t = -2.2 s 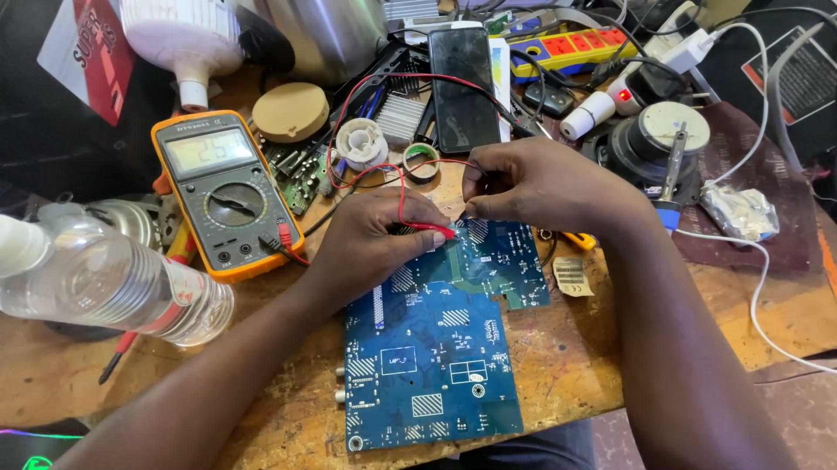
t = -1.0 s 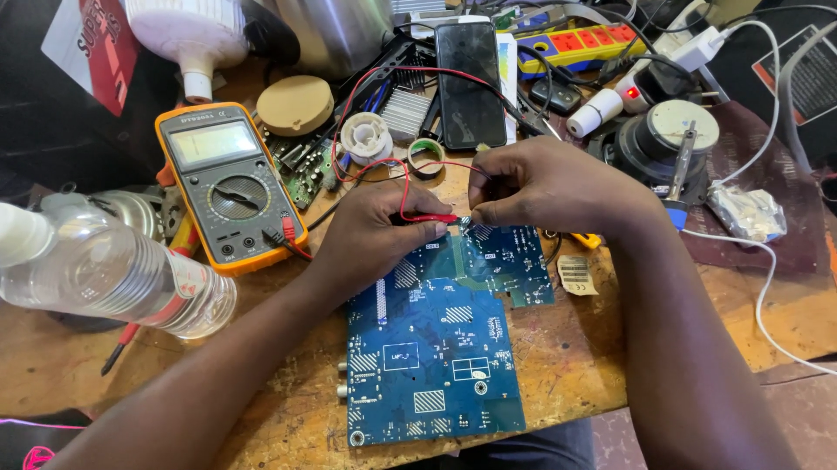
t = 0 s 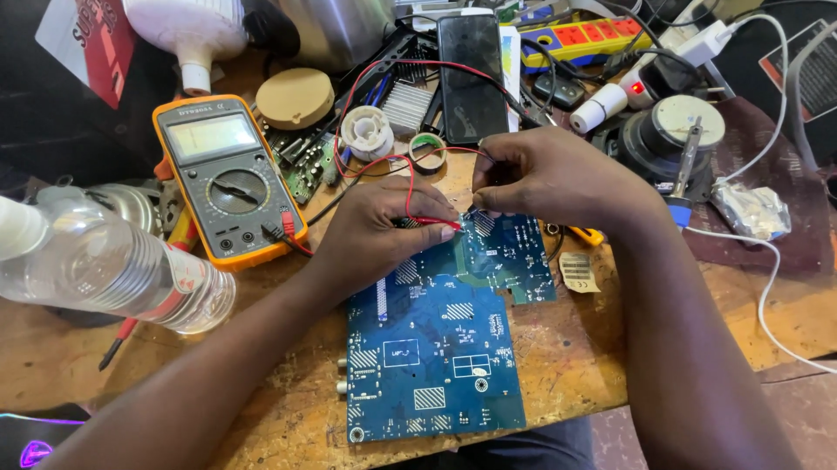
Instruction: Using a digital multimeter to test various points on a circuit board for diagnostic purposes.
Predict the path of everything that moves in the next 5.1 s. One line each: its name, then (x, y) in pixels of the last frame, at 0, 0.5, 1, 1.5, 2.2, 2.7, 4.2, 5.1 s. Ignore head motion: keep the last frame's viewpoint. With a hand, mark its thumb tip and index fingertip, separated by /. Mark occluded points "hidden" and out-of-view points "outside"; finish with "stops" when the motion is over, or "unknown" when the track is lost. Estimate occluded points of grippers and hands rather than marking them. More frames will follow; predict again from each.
red multimeter probe: (439, 223) (440, 223) (461, 224) (499, 199) (505, 208) (510, 214) (421, 205) (381, 212)
black multimeter probe: (475, 205) (499, 199) (544, 169) (550, 200) (542, 202) (548, 192) (543, 188) (434, 215)
left hand: (457, 232)/(461, 223) (457, 229)/(462, 225) (477, 232)/(483, 220) (513, 214)/(520, 192) (518, 216)/(532, 197) (521, 223)/(536, 205) (430, 223)/(436, 204) (391, 226)/(397, 224)
right hand: (476, 193)/(473, 191) (498, 189)/(495, 183) (545, 184)/(544, 161) (541, 221)/(542, 193) (535, 221)/(534, 198) (540, 202)/(543, 183) (530, 204)/(532, 189) (455, 220)/(419, 216)

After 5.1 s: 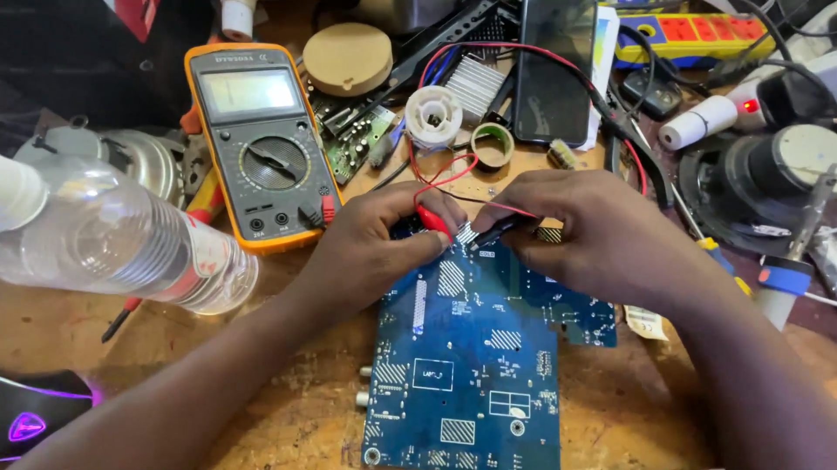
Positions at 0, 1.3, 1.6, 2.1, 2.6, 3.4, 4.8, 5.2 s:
red multimeter probe: (434, 221) (438, 241) (439, 241) (443, 252) (446, 254) (448, 263) (444, 275) (442, 276)
black multimeter probe: (494, 232) (490, 235) (490, 235) (497, 240) (497, 244) (500, 269) (492, 287) (492, 286)
left hand: (443, 239)/(451, 238) (446, 263)/(456, 254) (446, 263)/(457, 251) (459, 275)/(461, 262) (461, 275)/(466, 260) (461, 282)/(467, 267) (449, 298)/(464, 286) (446, 303)/(465, 283)
right hand: (518, 242)/(476, 231) (508, 247)/(480, 233) (514, 256)/(477, 234) (518, 254)/(489, 236) (519, 258)/(489, 243) (515, 287)/(489, 270) (507, 306)/(484, 291) (504, 308)/(482, 291)

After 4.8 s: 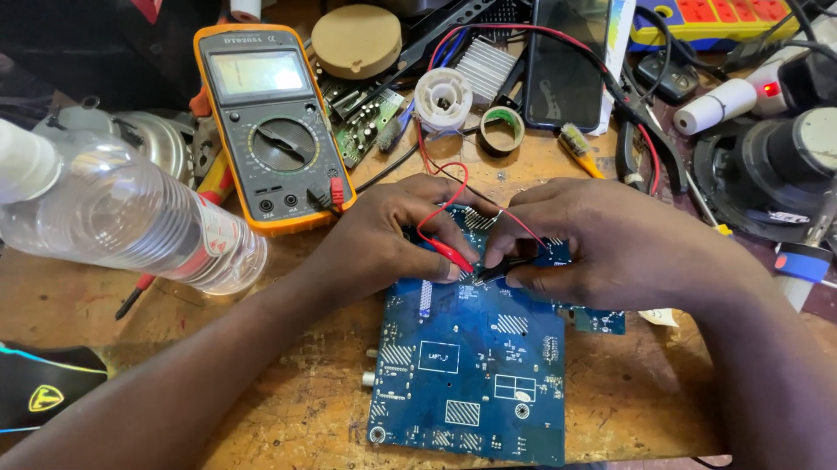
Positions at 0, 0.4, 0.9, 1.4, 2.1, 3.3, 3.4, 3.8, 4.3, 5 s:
blue circuit board: (487, 326) (487, 326) (487, 326) (487, 326) (487, 326) (512, 280) (509, 265) (477, 213) (463, 254) (751, 366)
red multimeter probe: (451, 255) (450, 256) (446, 243) (441, 203) (445, 202) (393, 127) (353, 107) (390, 104) hidden hidden
black multimeter probe: (500, 268) (499, 267) (506, 256) (532, 212) (544, 198) (595, 144) (607, 128) hidden hidden (696, 136)
left hand: (456, 278)/(472, 265) (453, 283)/(473, 263) (457, 265)/(459, 258) (453, 226)/(460, 211) (459, 220)/(469, 206) (419, 148)/(422, 128) (372, 103)/(386, 103) (386, 129)/(425, 163) (413, 163)/(462, 176) (509, 291)/(526, 242)
right hand: (515, 287)/(491, 272) (511, 289)/(490, 272) (524, 277)/(494, 263) (544, 233)/(522, 215) (557, 216)/(541, 191) (572, 177)/(565, 149) (590, 167)/(587, 134) (588, 135)/(602, 102) (579, 96)/(554, 88) (682, 87)/(631, 121)

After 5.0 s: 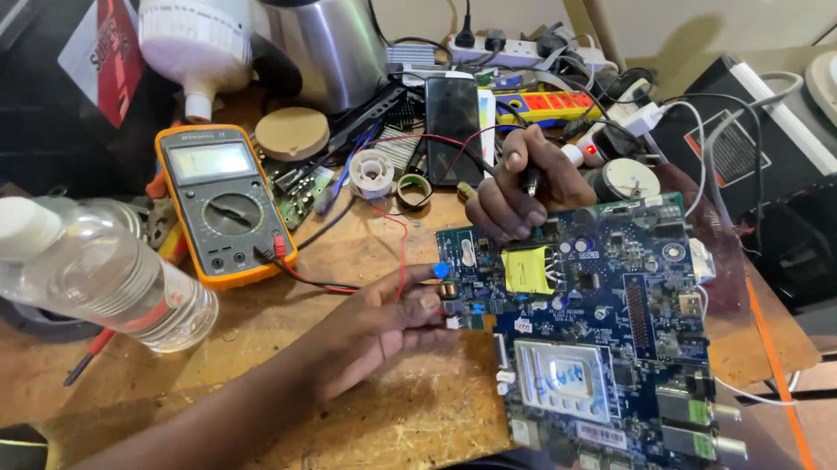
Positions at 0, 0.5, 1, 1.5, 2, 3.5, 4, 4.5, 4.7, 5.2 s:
blue circuit board: (595, 326) (472, 322) (448, 329) (451, 330) (451, 330) (451, 330) (451, 330) (453, 333) (453, 332) (434, 347)
red multimeter probe: hidden (342, 271) (365, 271) (389, 271) (399, 277) (400, 275) (384, 253) (362, 236) (371, 246) (384, 243)
black multimeter probe: (531, 180) (482, 159) (441, 218) (431, 233) (432, 239) (429, 249) (454, 195) (482, 157) (476, 175) (481, 186)
left hand: (430, 305)/(444, 272) (376, 246)/(381, 241) (361, 248)/(371, 213) (396, 291)/(405, 271) (409, 285)/(416, 270) (412, 281)/(409, 279) (396, 259)/(400, 253) (371, 246)/(381, 207) (379, 255)/(387, 228) (346, 264)/(339, 276)
right hand: (515, 151)/(490, 174) (497, 146)/(471, 149) (430, 228)/(428, 229) (425, 240)/(428, 240) (421, 240)/(425, 241) (416, 246)/(419, 256) (452, 188)/(450, 179) (469, 166)/(471, 151) (463, 192)/(472, 181) (484, 197)/(474, 192)

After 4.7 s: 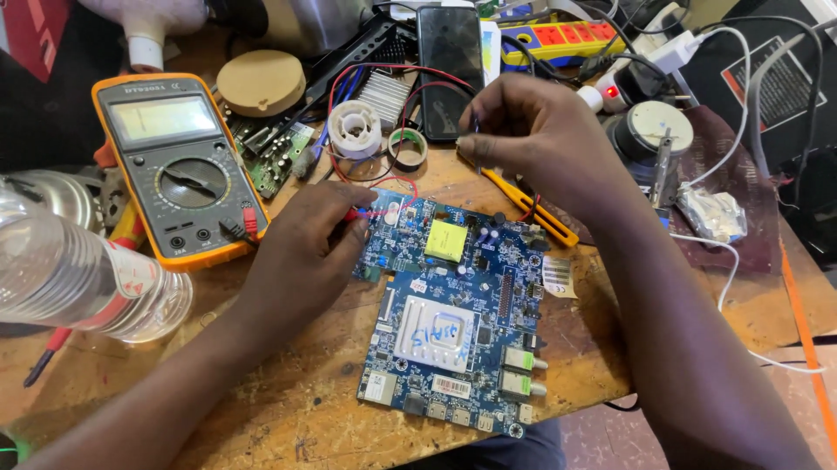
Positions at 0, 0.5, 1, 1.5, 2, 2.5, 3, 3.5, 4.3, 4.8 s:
blue circuit board: (451, 304) (431, 321) stops
red multimeter probe: (354, 214) (368, 212) (385, 210) (464, 198) stops
black multimeter probe: (475, 127) (480, 139) (488, 189) (487, 201) (487, 202) (485, 204) (485, 207) stops
left hand: (364, 225)/(372, 193) (327, 236)/(320, 250) (397, 226)/(404, 206) (462, 208)/(474, 201) (458, 203)/(473, 198) (457, 204)/(469, 200) (455, 200)/(471, 194) (453, 202)/(471, 194) (455, 205)/(472, 196) (459, 207)/(476, 197)
right hand: (459, 147)/(470, 134) (484, 153)/(472, 146) (481, 201)/(478, 195) (478, 200)/(472, 187) (474, 199)/(473, 187) (474, 200)/(473, 188) (472, 197)/(469, 188) (471, 193)/(465, 184) (474, 200)/(469, 189) (474, 200)/(470, 190)

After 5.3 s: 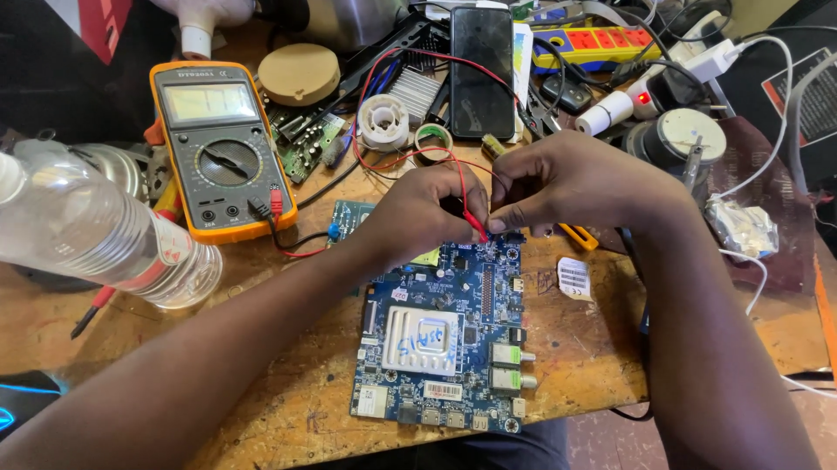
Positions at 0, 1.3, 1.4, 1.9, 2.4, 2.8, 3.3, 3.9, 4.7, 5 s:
red multimeter probe: (475, 223) (473, 228) (473, 228) (474, 231) (473, 230) (476, 221) (423, 188) (398, 207) (388, 196) (389, 196)
black multimeter probe: (498, 217) (496, 219) (496, 219) (495, 220) (494, 220) (503, 194) (482, 190) (479, 208) (471, 209) (472, 209)
left hand: (477, 235)/(486, 225) (475, 239)/(489, 232) (474, 239)/(490, 234) (475, 241)/(491, 233) (474, 240)/(494, 232) (476, 229)/(490, 221) (422, 209)/(439, 178) (404, 220)/(411, 193) (397, 209)/(406, 183) (398, 210)/(406, 186)
right hand: (492, 224)/(493, 212) (494, 229)/(494, 212) (490, 230)/(493, 213) (487, 230)/(488, 215) (486, 229)/(490, 215) (493, 196)/(502, 186) (485, 183)/(492, 187) (471, 249)/(453, 211) (457, 250)/(453, 213) (457, 248)/(451, 208)

